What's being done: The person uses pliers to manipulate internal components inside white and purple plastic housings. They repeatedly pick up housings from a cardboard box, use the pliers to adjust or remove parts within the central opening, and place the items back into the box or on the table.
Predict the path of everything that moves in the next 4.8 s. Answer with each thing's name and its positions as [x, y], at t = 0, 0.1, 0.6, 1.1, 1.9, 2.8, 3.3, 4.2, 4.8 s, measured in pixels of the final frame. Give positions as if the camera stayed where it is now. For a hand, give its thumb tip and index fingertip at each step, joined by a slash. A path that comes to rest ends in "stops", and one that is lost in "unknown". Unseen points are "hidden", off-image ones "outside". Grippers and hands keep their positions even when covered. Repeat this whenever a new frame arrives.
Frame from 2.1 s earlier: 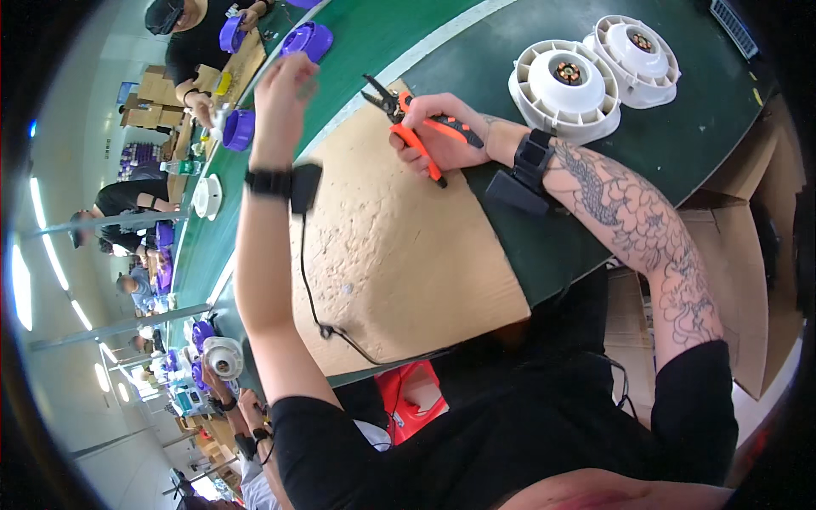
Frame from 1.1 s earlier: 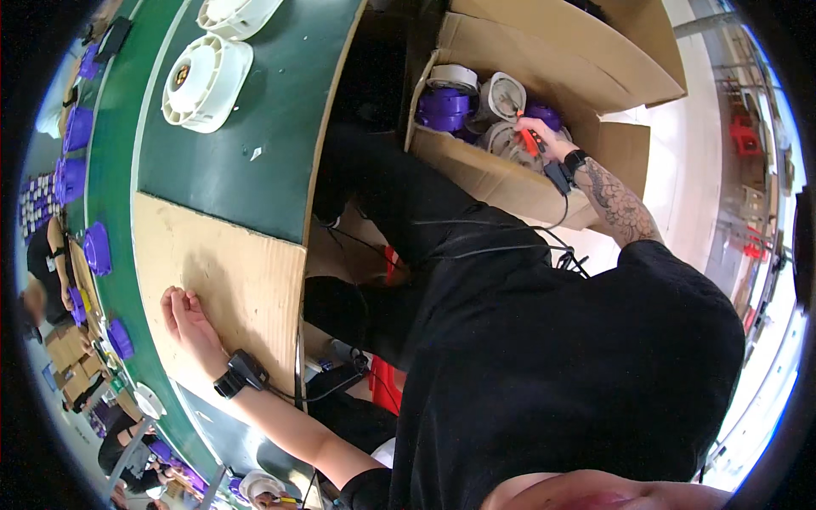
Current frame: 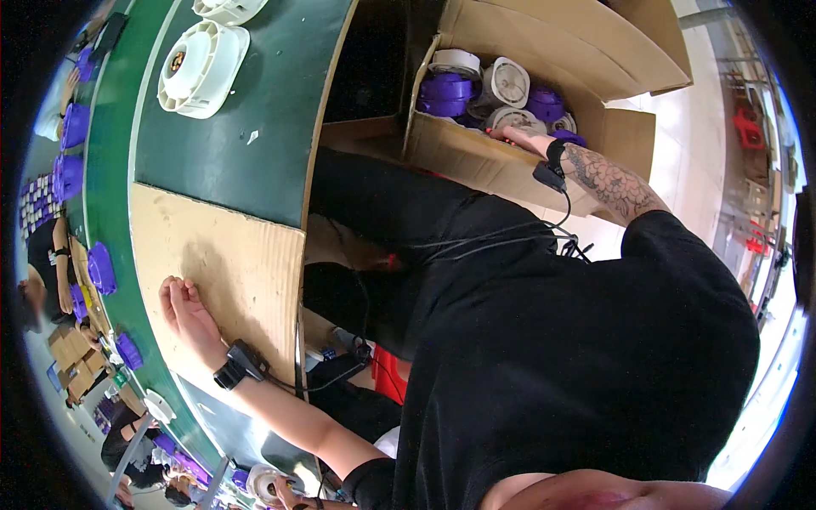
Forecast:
orange and black pliers: [500, 135] [500, 135] [498, 132] [513, 117] [229, 213] [165, 214] [137, 250] [137, 278] [136, 283]
white plastic housing: [515, 125] [514, 123] [514, 127] [446, 132] [125, 240] [164, 294] [166, 305] [153, 342] [152, 341]
left hand: [173, 285]/[172, 277] [174, 285]/[173, 277] [180, 277]/[178, 270] [183, 254]/[184, 247] [148, 301]/[187, 267] [155, 311]/[155, 297] [149, 317]/[149, 309] [144, 342]/[137, 342] [144, 341]/[136, 340]
right hand: [498, 125]/[494, 135] [495, 127]/[495, 136] [501, 138]/[499, 141] [517, 123]/[514, 130] [271, 225]/[179, 201] [180, 224]/[172, 224] [164, 261]/[143, 256] [146, 258]/[115, 279] [145, 260]/[116, 281]

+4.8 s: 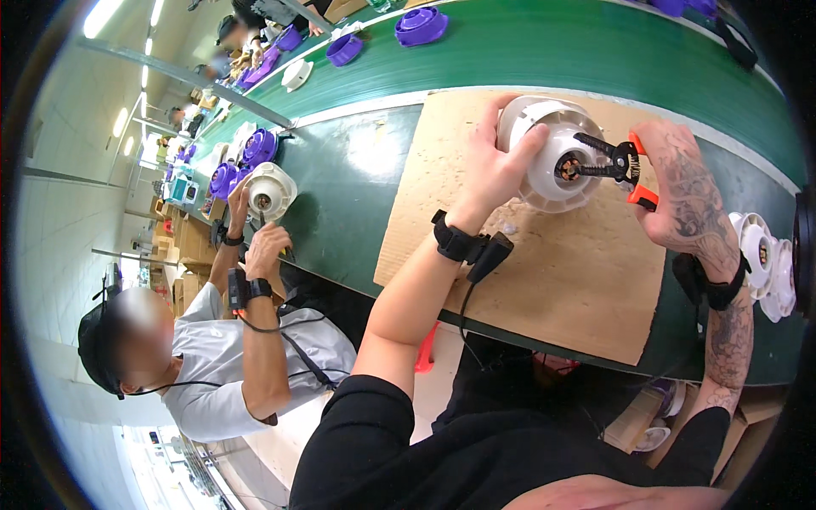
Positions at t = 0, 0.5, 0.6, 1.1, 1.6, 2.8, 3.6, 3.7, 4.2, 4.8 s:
orange and black pliers: [631, 167] [631, 170] [638, 169] [627, 165] [622, 175] [619, 187] [628, 235] [624, 239] [613, 248] [674, 204]
white plastic housing: [552, 153] [550, 153] [559, 154] [544, 146] [538, 155] [543, 156] [574, 149] [568, 142] [570, 139] [588, 206]
left hand: [542, 128]/[526, 99] [536, 128]/[521, 99] [540, 132]/[526, 97] [525, 120]/[516, 103] [523, 122]/[509, 101] [536, 127]/[519, 106] [583, 165]/[547, 106] [573, 165]/[531, 106] [564, 158]/[525, 98] [567, 131]/[535, 112]
right hand: [653, 195]/[643, 140] [653, 198]/[641, 141] [660, 198]/[650, 137] [650, 189]/[641, 140] [640, 204]/[646, 163] [629, 206]/[632, 174] [632, 273]/[616, 259] [630, 271]/[616, 263] [612, 275]/[604, 263] [663, 239]/[648, 211]

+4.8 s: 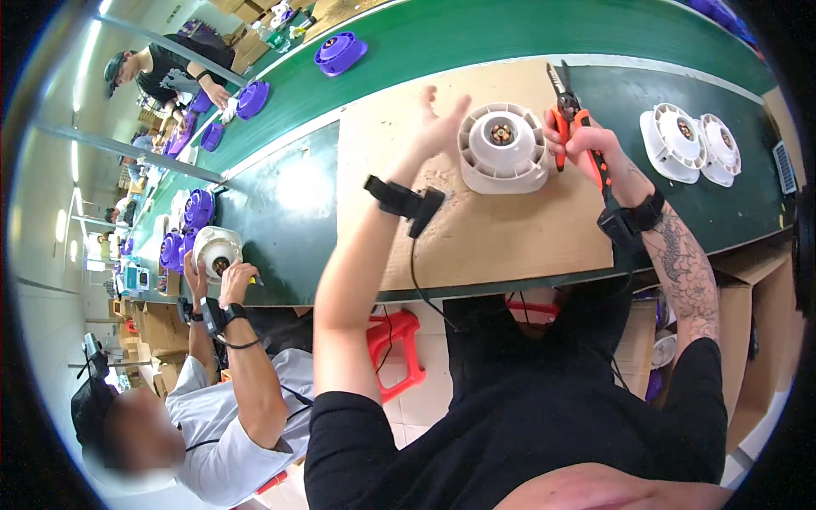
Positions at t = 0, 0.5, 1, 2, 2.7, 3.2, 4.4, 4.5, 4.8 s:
orange and black pliers: [571, 115] [569, 110] [571, 112] [555, 133] [532, 133] [546, 152] [562, 166] [563, 171] [567, 181]
white plastic housing: [502, 148] [502, 148] [502, 148] [476, 136] [475, 133] [465, 123] [499, 127] [501, 131] [509, 139]
purple plastic housing: [340, 54] [324, 59] [362, 86] [377, 129] stops
left hand: [464, 101]/[434, 97] [331, 84]/[318, 70] [354, 108]/[346, 95] [455, 123]/[440, 100] [461, 130]/[439, 105] [469, 138]/[440, 100] [498, 153]/[459, 103] [496, 153]/[456, 101] [503, 161]/[468, 107]
right hand: [574, 145]/[552, 131] [582, 126]/[550, 126] [579, 122]/[551, 126] [566, 162]/[566, 121] [563, 160]/[554, 123] [547, 180]/[558, 181] [569, 199]/[580, 194] [567, 204]/[580, 203] [575, 207]/[585, 193]

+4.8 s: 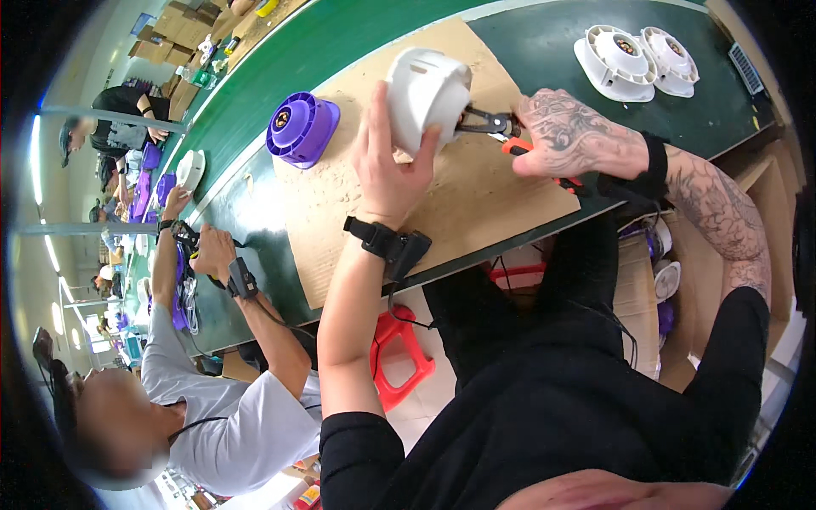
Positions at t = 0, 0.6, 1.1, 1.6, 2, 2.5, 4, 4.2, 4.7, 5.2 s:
orange and black pliers: [513, 129] [595, 112] [543, 110] [502, 148] [501, 155] [496, 149] [454, 97] [455, 111] [459, 117] [452, 125]
white plastic housing: [427, 99] [387, 92] [487, 151] [470, 168] [474, 168] [462, 161] [365, 76] [352, 72] [357, 80] [361, 86]
left hand: [434, 125]/[378, 80] [366, 98]/[342, 81] [440, 121]/[454, 113] [446, 129]/[461, 121] [443, 127]/[454, 120] [405, 110]/[420, 105] [386, 115]/[314, 92] [384, 123]/[297, 112] [379, 123]/[302, 105] [369, 121]/[286, 112]
right hand: [528, 154]/[536, 137] [606, 143]/[604, 103] [568, 110]/[541, 64] [550, 103]/[511, 60] [549, 100]/[507, 54] [545, 98]/[502, 53] [465, 123]/[466, 93] [476, 146]/[467, 138] [471, 146]/[470, 156] [462, 157]/[475, 156]

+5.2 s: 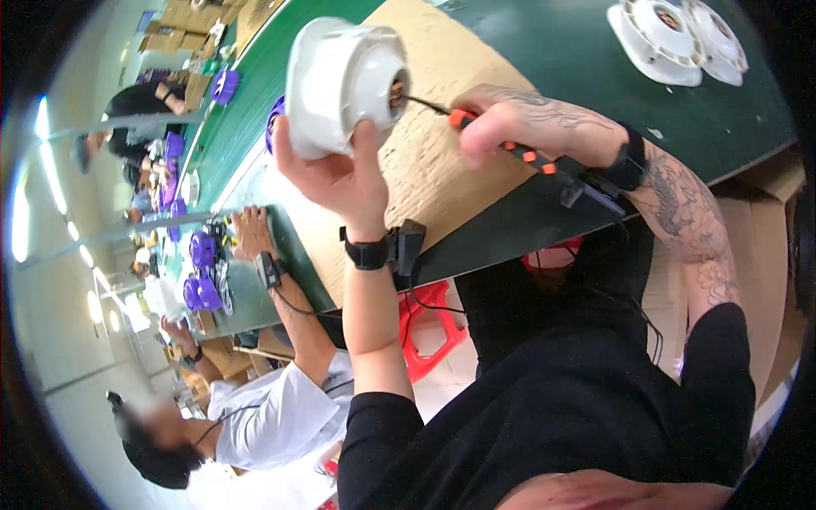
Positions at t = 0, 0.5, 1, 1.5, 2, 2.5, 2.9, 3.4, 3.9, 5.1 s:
white plastic housing: [345, 87] [350, 95] [340, 94] [344, 79] [345, 77] [351, 71] [351, 70] [351, 72] [356, 76] [348, 77]
left hand: [364, 120]/[272, 123] [383, 118]/[322, 104] [362, 121]/[313, 99] [359, 114]/[296, 97] [346, 119]/[281, 104] [345, 114]/[283, 99] [342, 118]/[307, 100] [338, 118]/[300, 103] [345, 112]/[310, 96] [347, 107]/[295, 95]
right hand: [469, 157]/[488, 150] [480, 141]/[476, 106] [472, 143]/[473, 102] [463, 160]/[474, 122] [466, 165]/[478, 138] [467, 174]/[477, 152] [462, 164]/[478, 165] [463, 163]/[479, 169] [464, 157]/[480, 161] [463, 166]/[477, 150]

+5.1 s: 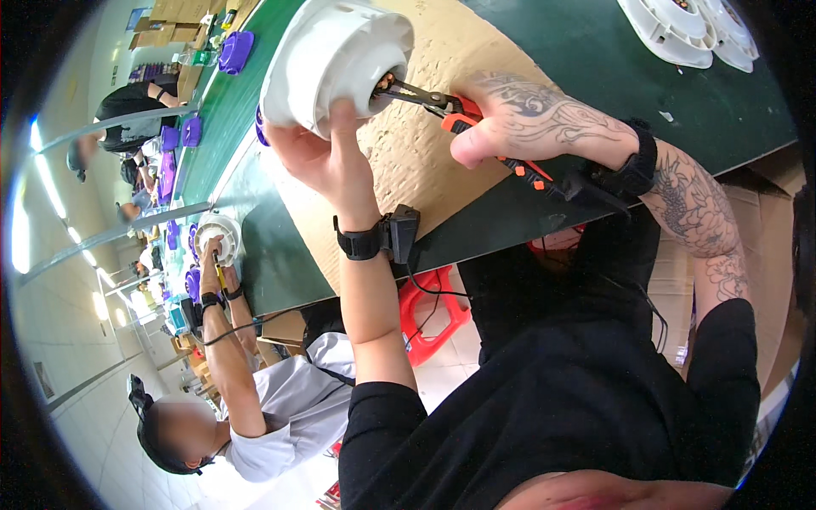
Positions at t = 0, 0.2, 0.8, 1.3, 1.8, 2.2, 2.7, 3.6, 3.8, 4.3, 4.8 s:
orange and black pliers: [456, 110] [452, 107] [459, 92] [462, 80] [460, 86] [461, 101] [464, 94] [458, 106] stops
white plastic housing: [335, 65] [328, 69] [341, 53] [339, 47] [343, 46] [349, 75] [351, 80] [340, 59] [340, 61] [342, 65] [350, 59]
left hand: [336, 98]/[280, 89] [330, 109]/[275, 99] [347, 101]/[300, 95] [368, 90]/[321, 89] [370, 93]/[320, 88] [366, 97]/[285, 94] [363, 103]/[292, 92] [339, 111]/[276, 101] [338, 107]/[288, 90] [334, 102]/[291, 91] [335, 101]/[287, 90]
right hand: [465, 156]/[480, 137] [457, 140]/[484, 153] [465, 145]/[470, 144] [468, 128]/[479, 113] [464, 132]/[483, 120] [464, 147]/[490, 131] [467, 134]/[488, 103] [462, 153]/[485, 148] [465, 149]/[490, 134] [465, 157]/[485, 156] [466, 155]/[485, 144]

